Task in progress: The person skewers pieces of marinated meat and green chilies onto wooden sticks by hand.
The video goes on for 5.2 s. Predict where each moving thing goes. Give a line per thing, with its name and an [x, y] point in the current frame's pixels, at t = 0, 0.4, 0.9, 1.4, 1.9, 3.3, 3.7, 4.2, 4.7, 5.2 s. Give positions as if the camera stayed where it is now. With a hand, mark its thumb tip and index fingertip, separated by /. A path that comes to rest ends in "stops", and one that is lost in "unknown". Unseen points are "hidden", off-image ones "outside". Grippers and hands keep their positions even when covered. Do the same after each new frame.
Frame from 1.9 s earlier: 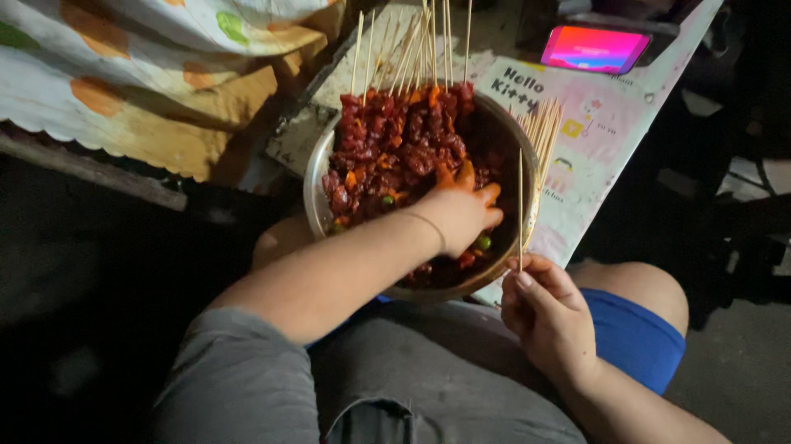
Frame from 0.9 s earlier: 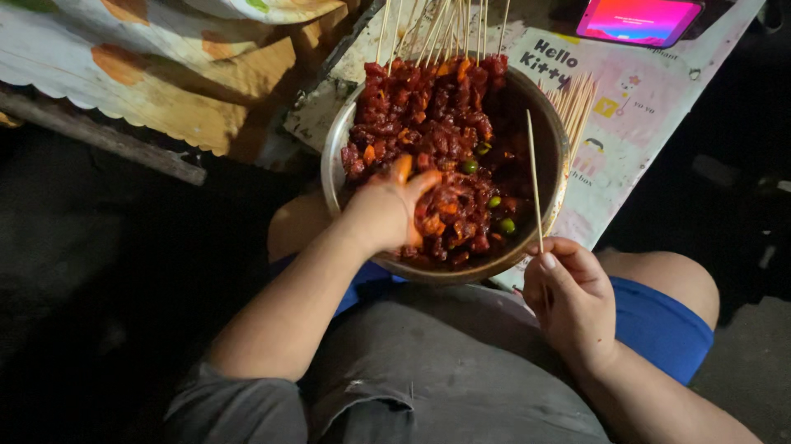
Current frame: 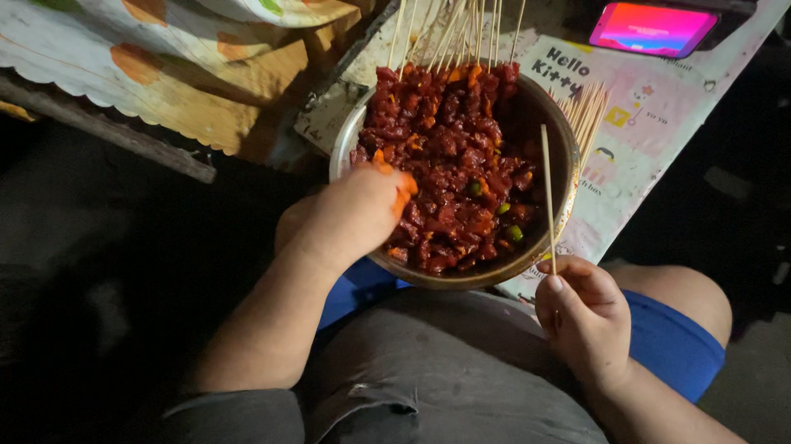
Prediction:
wooden skewer: [549, 207] [536, 207] [535, 213] [488, 235] [475, 235] [483, 244] [480, 243] [501, 220] [518, 216] [516, 217]
piece of marinated meat: hidden hidden [440, 194] [435, 174] [417, 169] [447, 209] [463, 231] [505, 228] [520, 224] [517, 226]
left hand: [400, 195]/[410, 189] [431, 205]/[430, 204] [446, 201]/[447, 187] [419, 156]/[439, 153] [425, 165]/[437, 161] [438, 191]/[445, 192] [460, 218]/[465, 214] [445, 194]/[441, 180] [452, 240]/[461, 239] [465, 232]/[468, 225]
right hand: [557, 281]/[546, 268] [551, 277]/[531, 267] [552, 285]/[535, 274] [522, 292]/[512, 280] [512, 296]/[502, 288] [518, 301]/[508, 290] [514, 302]/[505, 293] [530, 287]/[519, 273] [542, 286]/[528, 276] [540, 289]/[529, 280]

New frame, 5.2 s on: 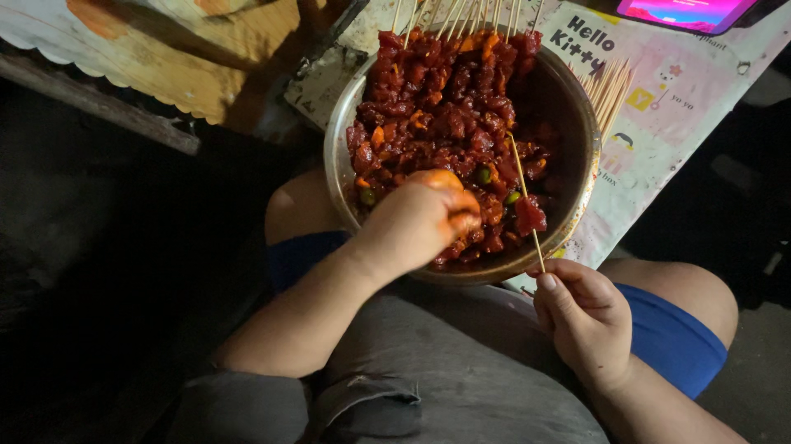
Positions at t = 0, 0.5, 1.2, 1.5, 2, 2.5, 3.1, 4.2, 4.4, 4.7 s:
wooden skewer: [528, 206] [518, 216] [516, 216] [510, 218] [480, 230] [480, 233] [483, 233] [490, 230] stops
piece of marinated meat: [529, 216] [520, 220] [519, 223] [513, 227] [489, 242] [489, 246] [491, 246] [497, 242] stops
piece of marinated meat: hidden [452, 180] [432, 171] [416, 156] [408, 142] [401, 143] [402, 142] [434, 163] [436, 172] [441, 178]
left hand: [476, 220]/[478, 214] [439, 154]/[450, 143] [419, 143]/[438, 145] [431, 145]/[449, 154] [420, 143]/[441, 141] [416, 139]/[438, 138] [419, 147]/[437, 135] [451, 191]/[470, 172] [448, 171]/[471, 167] [456, 189]/[480, 188]
right hand: [550, 282]/[537, 273] [544, 284]/[530, 268] [542, 284]/[529, 272] [536, 288]/[524, 274] [519, 297]/[512, 287] [521, 299]/[515, 289] [521, 299]/[512, 292] [525, 296]/[516, 287] stops

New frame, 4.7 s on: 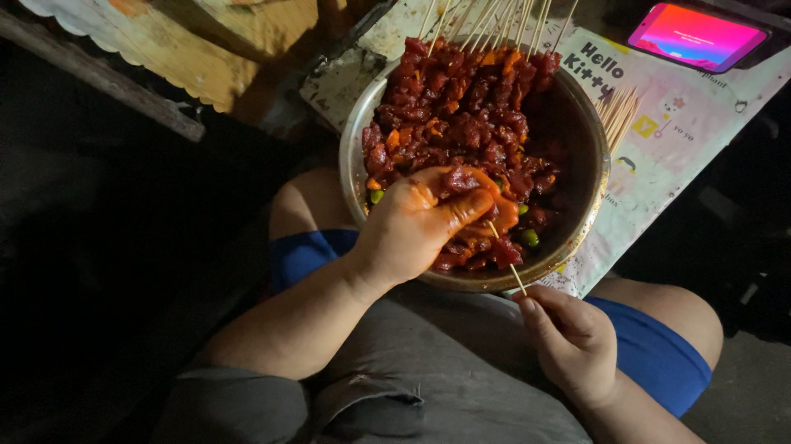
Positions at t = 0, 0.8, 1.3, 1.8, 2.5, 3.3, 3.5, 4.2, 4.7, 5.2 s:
wooden skewer: [498, 238] [497, 241] [497, 244] [501, 246] [503, 236] [505, 227] [503, 230] [544, 213] [540, 215] [537, 215]
piece of marinated meat: [506, 253] [505, 256] [503, 260] [508, 265] [510, 259] [520, 277] [520, 277] [552, 265] [549, 265] [545, 265]
piece of marinated meat: [465, 185] [481, 211] [488, 224] [492, 221] [491, 201] [515, 247] [513, 246] [545, 228] [542, 228] [538, 227]
left hand: [480, 197]/[502, 197] [463, 180]/[493, 192] [475, 194]/[507, 207] [495, 213]/[519, 230] [510, 227]/[528, 226] [512, 215]/[533, 233] [516, 235]/[529, 230] [470, 254]/[462, 249] [448, 256]/[446, 250] [466, 202]/[480, 185]
right hand: [529, 308]/[524, 297] [528, 308]/[519, 297] [525, 314]/[520, 301] [524, 315]/[517, 308] [525, 310]/[517, 303] [532, 311]/[524, 298] [532, 309]/[524, 295] [561, 299]/[548, 289] stops

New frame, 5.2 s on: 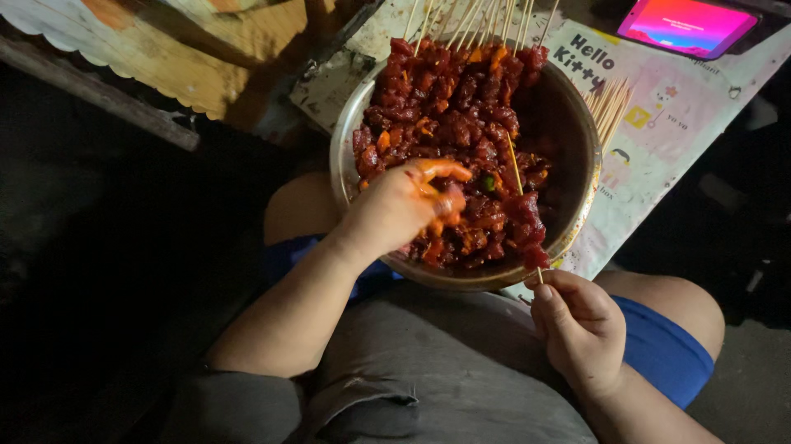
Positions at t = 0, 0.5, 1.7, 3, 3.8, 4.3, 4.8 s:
wooden skewer: [525, 210] [514, 219] [483, 232] [489, 234] [485, 240] [483, 246] [486, 250]
piece of marinated meat: [535, 259] [526, 262] [506, 272] [508, 273] [508, 278] [505, 283] [505, 290]
piece of marinated meat: [526, 222] [517, 229] [490, 242] [494, 244] [492, 250] [490, 256] [492, 262]
piece of marinated meat: [451, 197] [429, 175] [440, 172] [457, 190] [458, 193] [460, 207] [459, 218]
left hand: [454, 199]/[468, 182] [455, 189]/[453, 175] [433, 158]/[446, 146] [445, 165]/[454, 164] [436, 173]/[452, 173] [449, 180]/[460, 180] [455, 195]/[464, 193]
right hand: [546, 292]/[535, 281] [538, 296]/[527, 285] [520, 303]/[513, 292] [522, 305]/[515, 293] [521, 305]/[514, 295] [516, 310]/[507, 300] [520, 318]/[508, 310]

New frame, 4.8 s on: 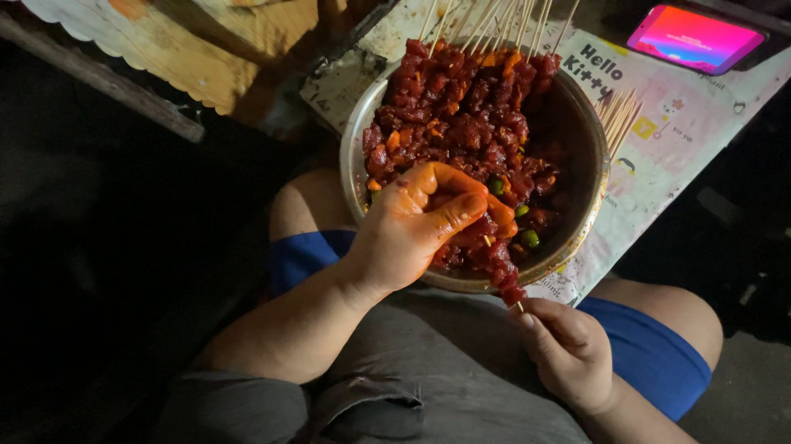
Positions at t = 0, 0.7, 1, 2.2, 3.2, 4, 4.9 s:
wooden skewer: [493, 253] [495, 245] [500, 240] [502, 235] [519, 226] [645, 58] hidden
piece of marinated meat: [512, 294] [513, 285] [519, 282] [521, 278] [530, 265] [642, 60] hidden
piece of marinated meat: [499, 265] [501, 257] [506, 254] [512, 248] [521, 233] [610, 79] hidden
piece of marinated meat: [473, 223] [484, 209] [488, 208] [487, 198] [506, 182] [573, 101] hidden
left hand: [470, 200]/[479, 197] [469, 184]/[498, 190] [470, 188]/[498, 180] [517, 248]/[523, 237] [509, 253]/[510, 176] [479, 232]/[482, 172] [488, 232]/[489, 171]
right hand: [526, 323]/[514, 314] [527, 314]/[516, 306] [533, 314]/[524, 303] [533, 310]/[523, 302] [548, 303]/[534, 298] [680, 38]/[674, 49] [614, 7]/outside

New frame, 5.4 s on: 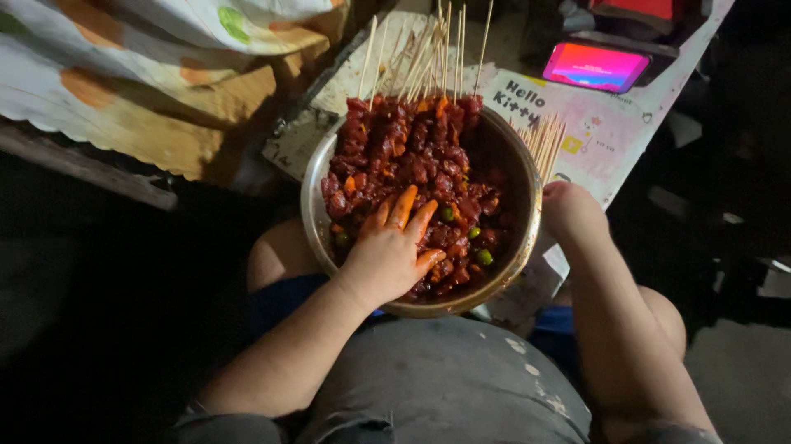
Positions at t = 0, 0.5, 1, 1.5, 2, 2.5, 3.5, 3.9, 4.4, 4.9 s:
wooden skewer: hidden hidden [604, 154] [532, 262] [507, 231] [503, 238] [489, 243] [489, 243] [468, 252] [456, 255]
piece of marinated meat: hidden hidden hidden hidden hidden hidden [433, 212] [430, 208] [423, 193] [409, 197]
left hand: [446, 252]/[433, 193] [440, 252]/[431, 194] [421, 215]/[418, 197] [468, 215]/[473, 213] [436, 178]/[442, 169] [410, 201]/[413, 193] [429, 203]/[445, 201] [429, 229]/[446, 192] [411, 190]/[424, 177] [411, 188]/[427, 183]
right hand: [542, 201]/[542, 204] [546, 180]/[550, 191] [607, 233]/[598, 218] [580, 342]/[550, 336] [522, 295]/[510, 290] [523, 302]/[510, 295] [512, 304]/[500, 288] [511, 304]/[500, 289] [495, 310]/[487, 300] [490, 315]/[483, 301]

